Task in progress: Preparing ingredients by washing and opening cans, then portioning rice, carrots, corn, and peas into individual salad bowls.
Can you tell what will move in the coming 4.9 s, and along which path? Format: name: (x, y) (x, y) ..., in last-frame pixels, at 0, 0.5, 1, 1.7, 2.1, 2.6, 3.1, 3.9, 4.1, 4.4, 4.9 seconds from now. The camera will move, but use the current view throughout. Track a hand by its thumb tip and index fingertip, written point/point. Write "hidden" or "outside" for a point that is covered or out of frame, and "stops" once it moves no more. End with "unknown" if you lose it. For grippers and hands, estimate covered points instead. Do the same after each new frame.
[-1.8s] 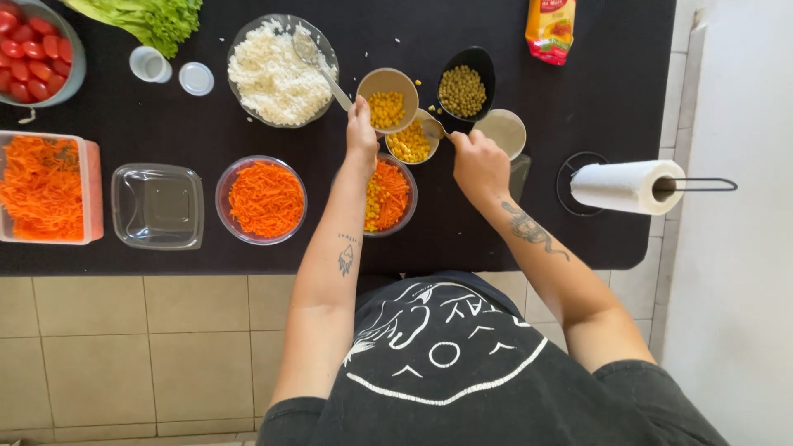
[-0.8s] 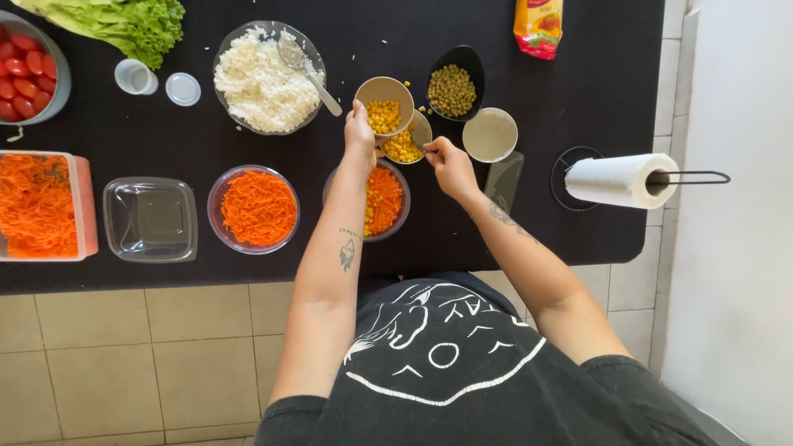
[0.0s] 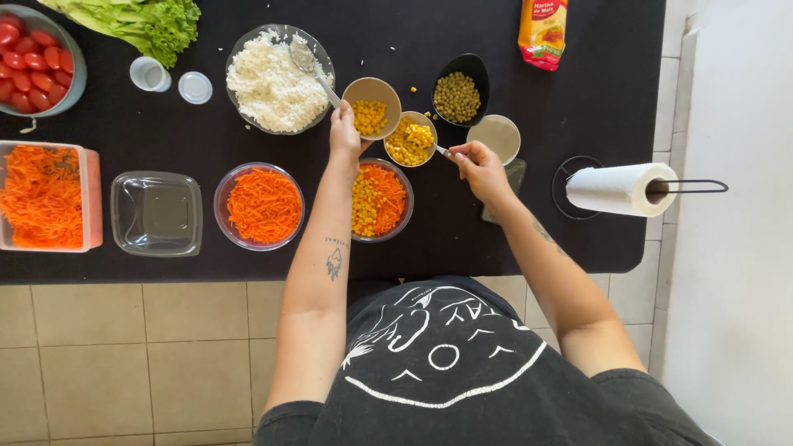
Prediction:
brown paper cup: (370, 109) (396, 111) (391, 117) (359, 206) (317, 261) (233, 212) (214, 213) (202, 228) (193, 222) (194, 203) (179, 212)
wooden-handled metal spoon: (442, 151) (425, 118) (443, 124) (436, 152) stops
left hand: (341, 100)/(346, 104) (364, 99)/(372, 104) (360, 106)/(367, 108) (321, 195)/(335, 184) (266, 249)/(300, 236) (192, 302)/(185, 295) (172, 296)/(166, 286) (174, 302)/(172, 290) stops
right hand: (456, 156)/(451, 148) (440, 134)/(434, 126) (463, 141)/(456, 132) (401, 187)/(392, 170) (342, 252)/(322, 222) (237, 225)/(243, 184) (210, 223)/(226, 189) (206, 253)/(204, 214) (197, 244)/(197, 206) (195, 223)/(198, 188) (183, 238)/(186, 202)

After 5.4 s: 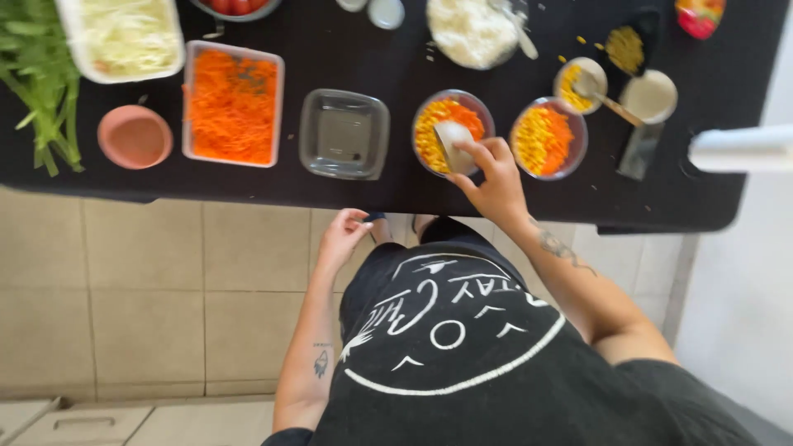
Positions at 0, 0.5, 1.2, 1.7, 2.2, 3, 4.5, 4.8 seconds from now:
brown paper cup: (455, 146) (470, 137) (498, 134) (475, 123) (471, 121) (503, 123) (557, 148) (576, 145)
left hand: (371, 226)/(364, 215) (401, 196)/(403, 187) (454, 156)/(442, 126) (456, 143)/(460, 130) (429, 163)/(456, 135) (438, 175)/(441, 146) (532, 144)/(526, 129) (558, 143)/(554, 133)
right hand: (450, 176)/(457, 142) (461, 169)/(473, 135) (504, 150)/(532, 122) (474, 148)/(495, 115) (471, 143)/(492, 109) (513, 134)/(536, 106) (594, 158)/(592, 139) (652, 124)/(674, 111)

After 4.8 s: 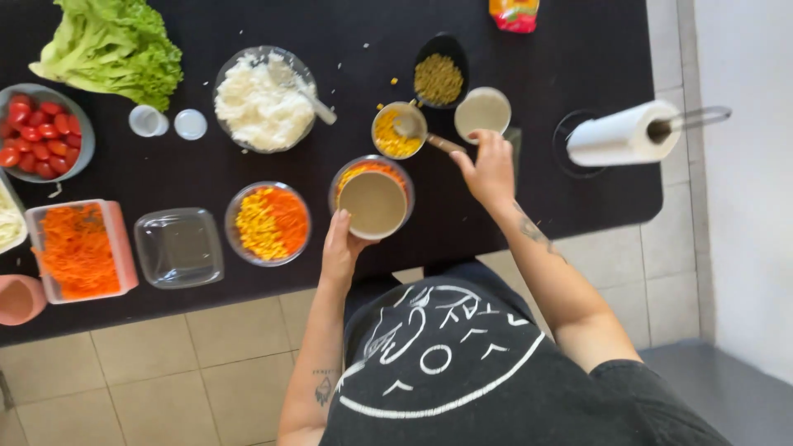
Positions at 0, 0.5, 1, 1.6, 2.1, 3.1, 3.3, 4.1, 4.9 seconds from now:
brown paper cup: (372, 204) (354, 175) (397, 70) (411, 69) (399, 63) (412, 61) (418, 62) (406, 63) (400, 76)
wooden-handled metal spoon: (431, 139) (437, 122) (478, 50) (475, 82) (484, 70) (475, 68) (474, 85) (482, 62) (480, 65)
left hand: (341, 213)/(349, 197) (326, 184)/(337, 171) (381, 79)/(383, 87) (389, 74)/(387, 76) (372, 60)/(369, 63) (385, 62)/(385, 67) (390, 63)/(391, 67) (380, 56)/(379, 63) (367, 68)/(371, 71)
right hand: (453, 156)/(471, 137) (463, 129)/(448, 119) (503, 65)/(487, 47) (486, 80)/(480, 75) (503, 69)/(495, 62) (499, 79)/(481, 62) (487, 81)/(476, 77) (503, 58)/(495, 49) (493, 71)/(486, 62)

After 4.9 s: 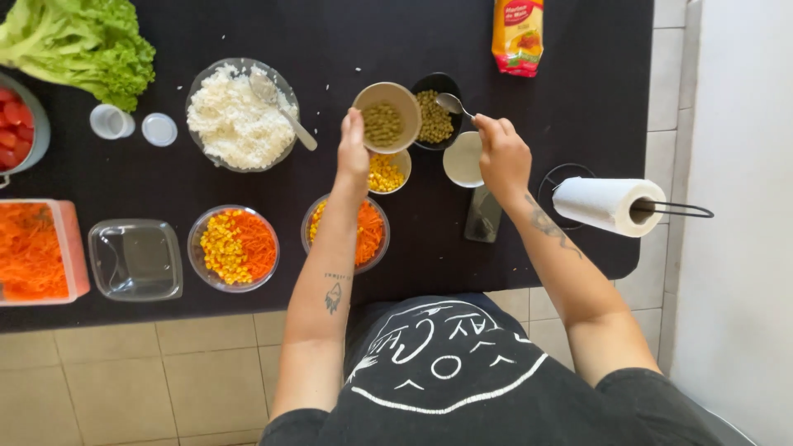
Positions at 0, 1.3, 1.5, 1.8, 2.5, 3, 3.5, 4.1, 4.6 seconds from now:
brown paper cup: (385, 118) (407, 258) (404, 261) (382, 272) (357, 277) (334, 271) (339, 301) (328, 279) (367, 275)
wooden-handled metal spoon: (471, 115) (464, 130) stops
round clear salad bowl with carrots and corn: (346, 233) (350, 228) (342, 246) (357, 256) stops
left hand: (350, 110)/(357, 106) (311, 213)/(307, 212) (312, 281)/(297, 263) (298, 282)/(305, 294) (309, 313)/(313, 312) (298, 315)/(303, 313) (295, 317)/(299, 314) (294, 317)/(298, 313) (362, 305)/(340, 257)
right hand: (482, 129)/(476, 118) (439, 264)/(436, 239) (432, 276)/(435, 246) (403, 283)/(410, 256) (361, 284)/(377, 254) (335, 278)/(356, 250) (339, 317)/(340, 285) (326, 297)/(338, 266) (373, 293)/(397, 270)

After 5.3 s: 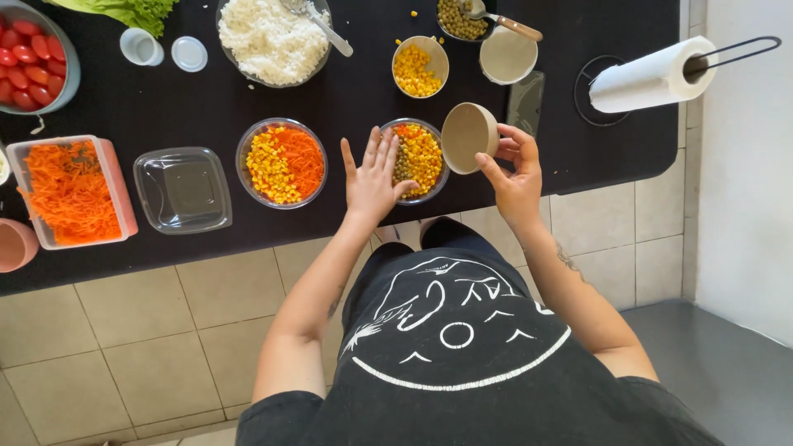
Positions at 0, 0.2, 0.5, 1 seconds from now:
left hand: (420, 185)/(396, 138) (426, 216)/(410, 169) (417, 215)/(395, 182) (424, 164)/(415, 139)
right hand: (479, 154)/(503, 126) (483, 153)/(507, 125) (486, 152)/(504, 126) (497, 143)/(492, 125)

